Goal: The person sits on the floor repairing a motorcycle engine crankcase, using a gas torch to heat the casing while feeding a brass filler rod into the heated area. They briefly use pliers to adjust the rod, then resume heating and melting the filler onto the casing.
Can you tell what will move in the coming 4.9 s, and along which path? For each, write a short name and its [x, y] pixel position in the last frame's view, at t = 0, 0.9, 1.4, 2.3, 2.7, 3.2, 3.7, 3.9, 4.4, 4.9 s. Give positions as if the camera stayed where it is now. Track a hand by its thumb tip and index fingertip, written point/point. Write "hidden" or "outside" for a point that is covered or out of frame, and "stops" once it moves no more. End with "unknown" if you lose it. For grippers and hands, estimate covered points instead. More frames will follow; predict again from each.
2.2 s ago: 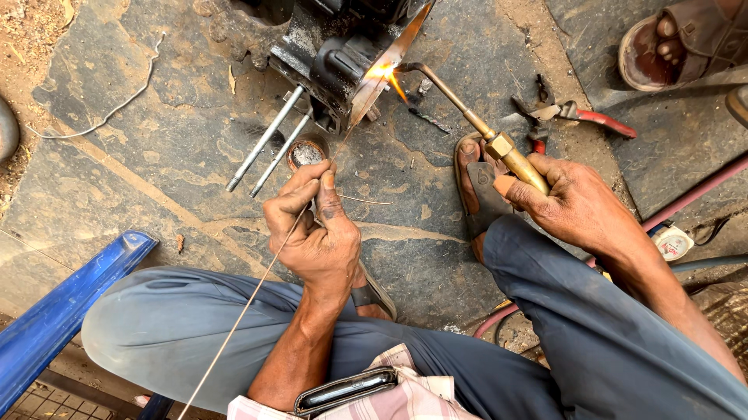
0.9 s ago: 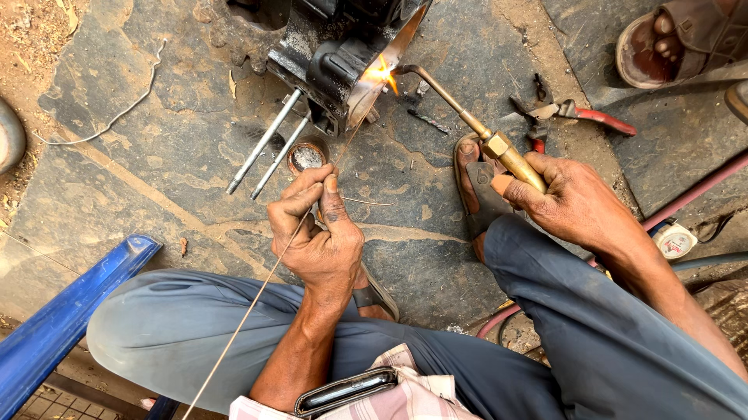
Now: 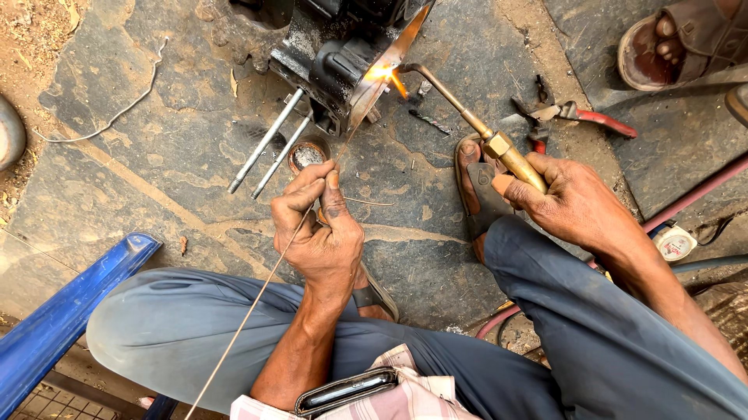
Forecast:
brass gas torch: [498, 145] [497, 146] [497, 147] [498, 149] [498, 150] [497, 150] [568, 175] [603, 191] [619, 176] [647, 170]
thin brass filler rod: [284, 252] [283, 254] [281, 253] [281, 254] [279, 253] [277, 251] [307, 257] [357, 247] [410, 271] [469, 149]
left hand: [336, 181]/[318, 187] [333, 185]/[316, 192] [334, 185]/[317, 192] [332, 184]/[315, 194] [333, 184]/[317, 191] [332, 183]/[315, 192] [354, 213]/[336, 221] [396, 210]/[386, 208] [440, 206]/[461, 176] [483, 178]/[509, 130]
right hand: [505, 187]/[511, 185] [510, 191]/[508, 178] [508, 190]/[510, 184] [509, 192]/[509, 182] [508, 192]/[507, 180] [511, 192]/[510, 179] [557, 216]/[569, 215] [582, 229]/[587, 237] [594, 215]/[597, 223] [614, 206]/[612, 212]

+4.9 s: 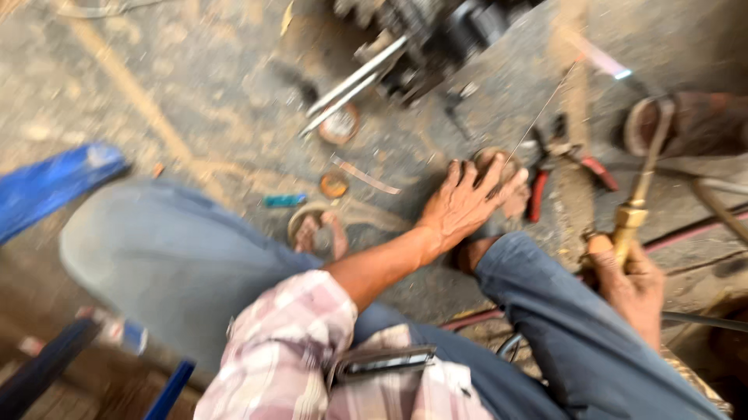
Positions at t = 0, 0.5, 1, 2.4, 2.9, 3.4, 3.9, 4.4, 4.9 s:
brass gas torch: [631, 217] [614, 215] [594, 219] [683, 274] [617, 238] [608, 233] [604, 229] [603, 228] [552, 201]
thin brass filler rod: [514, 154] [479, 135] stops
red-handled pliers: [559, 156] [559, 156] [559, 156] [544, 213] [438, 247] [419, 220] [422, 206] [416, 198] [392, 139]
left hand: [497, 189]/[537, 151] [344, 227]/[344, 227] [301, 154]/[300, 154] [545, 249]/[543, 239] [448, 285]/[466, 271] [435, 250]/[462, 237] [438, 222]/[460, 215] [426, 212]/[434, 213] [421, 162]/[414, 160]
right hand: [598, 241]/[591, 246] [583, 241]/[577, 248] [566, 249]/[563, 258] [649, 312]/[639, 295] [593, 268]/[586, 265] [585, 260]/[576, 264] [580, 255]/[572, 259] [581, 256]/[573, 263] [539, 235]/[535, 228]

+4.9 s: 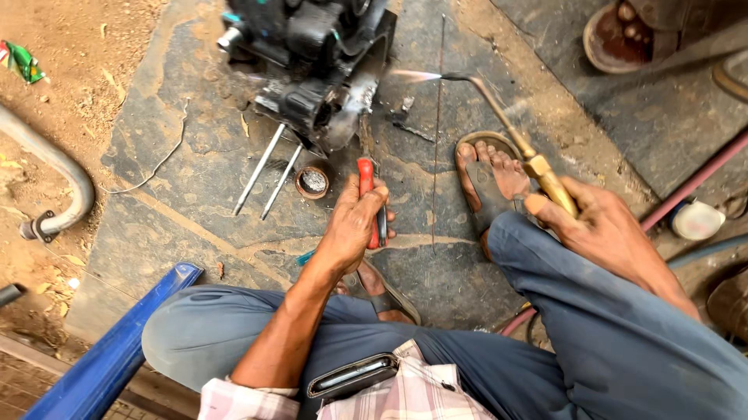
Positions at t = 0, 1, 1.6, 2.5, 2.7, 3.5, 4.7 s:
brass gas torch: [536, 166] [463, 158] [459, 159] [455, 160] [456, 159] [458, 159] [466, 160]
red-handled pliers: [368, 173] [356, 153] [354, 152] [350, 153] stops
left hand: [384, 187]/[384, 186] [375, 185]/[371, 180] [374, 193]/[363, 174] [372, 194]/[361, 183] [369, 196]/[361, 188] [372, 198]/[353, 188] [369, 198]/[353, 185]
right hand: [533, 207]/[537, 197] [457, 186]/[470, 178] [457, 191]/[463, 173] [458, 196]/[462, 172] [457, 196]/[459, 171] [455, 190]/[458, 159] [467, 194]/[469, 168]

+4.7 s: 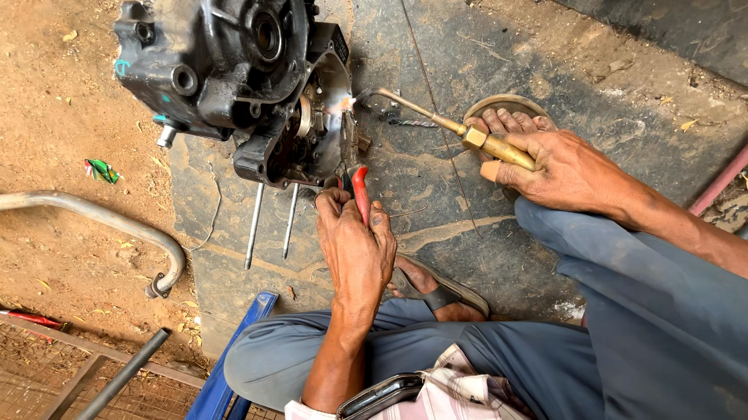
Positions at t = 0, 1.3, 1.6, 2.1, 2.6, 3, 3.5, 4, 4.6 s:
brass gas torch: [475, 138] [667, 108] [694, 96] [631, 104] [669, 69] [578, 107] [545, 132] [550, 140] [553, 145]
thin brass filler rod: [437, 117] [437, 117] [437, 117] [435, 119] [487, 190] [407, 211] [314, 236] [294, 266] [296, 266]
red-handled pliers: [354, 170] [446, 172] [475, 73] [492, 56] stops
left hand: [380, 209]/[362, 200] [466, 201]/[437, 185] [533, 82]/[471, 89] [447, 150]/[434, 142] [460, 124]/[481, 94] [375, 184]/[363, 165] [316, 238]/[306, 236] [323, 222]/[311, 224] [325, 221]/[312, 223]
right hand: [482, 176]/[484, 142] [643, 166]/[653, 158] [665, 155]/[665, 150] [620, 159]/[628, 162] [641, 149]/[658, 144] [573, 175]/[600, 175] [546, 195]/[569, 189] [550, 184]/[574, 189] [554, 188]/[575, 188]

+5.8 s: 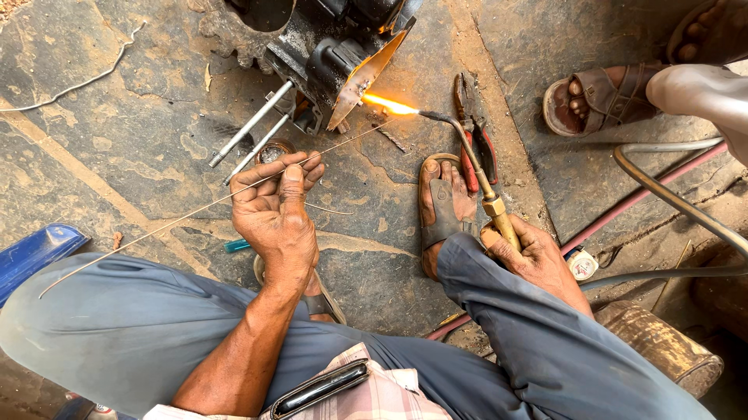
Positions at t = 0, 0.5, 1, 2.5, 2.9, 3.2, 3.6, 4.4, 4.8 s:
brass gas torch: [494, 207] [489, 193] [449, 175] stops
thin brass filler rod: [228, 196] [195, 257] [256, 253] [245, 246] [246, 243] [246, 242] [252, 239] [267, 239] [271, 235]
left hand: [295, 170]/[277, 165] [298, 185]/[276, 181] [315, 183]/[298, 179] [307, 181]/[292, 178] [307, 180]/[292, 177] [306, 180]/[293, 177] [309, 181]/[294, 177] [320, 178]/[309, 176] [318, 180]/[304, 178]
right hand: [485, 237]/[485, 243] [479, 225]/[485, 230] [448, 208]/[454, 207] [442, 207]/[444, 187] [442, 207]/[443, 184] [441, 207]/[444, 186] [447, 206]/[449, 188] [446, 205]/[452, 203] [446, 206]/[449, 189]

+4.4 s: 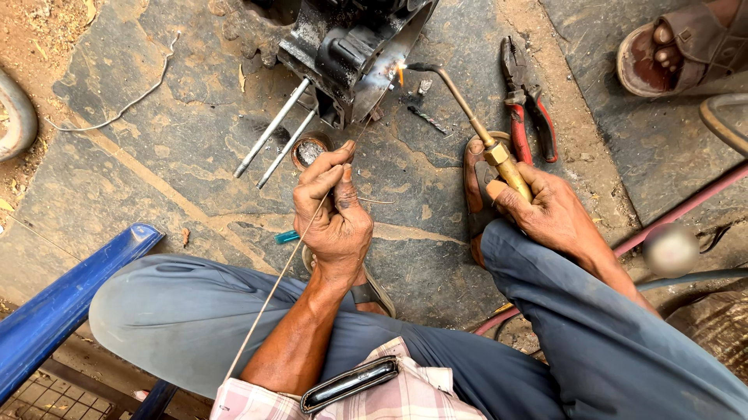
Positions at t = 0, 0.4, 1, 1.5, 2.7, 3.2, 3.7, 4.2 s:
thin brass filler rod: [302, 239] [305, 235] [288, 236] [282, 236] [286, 235] stops
left hand: [350, 174]/[338, 173] [348, 176]/[334, 176] [337, 176]/[324, 175] stops
right hand: [494, 190]/[501, 186] [493, 192]/[498, 171] [488, 191]/[491, 164] [487, 191]/[495, 157] [490, 193]/[492, 165] [489, 192]/[492, 163] stops

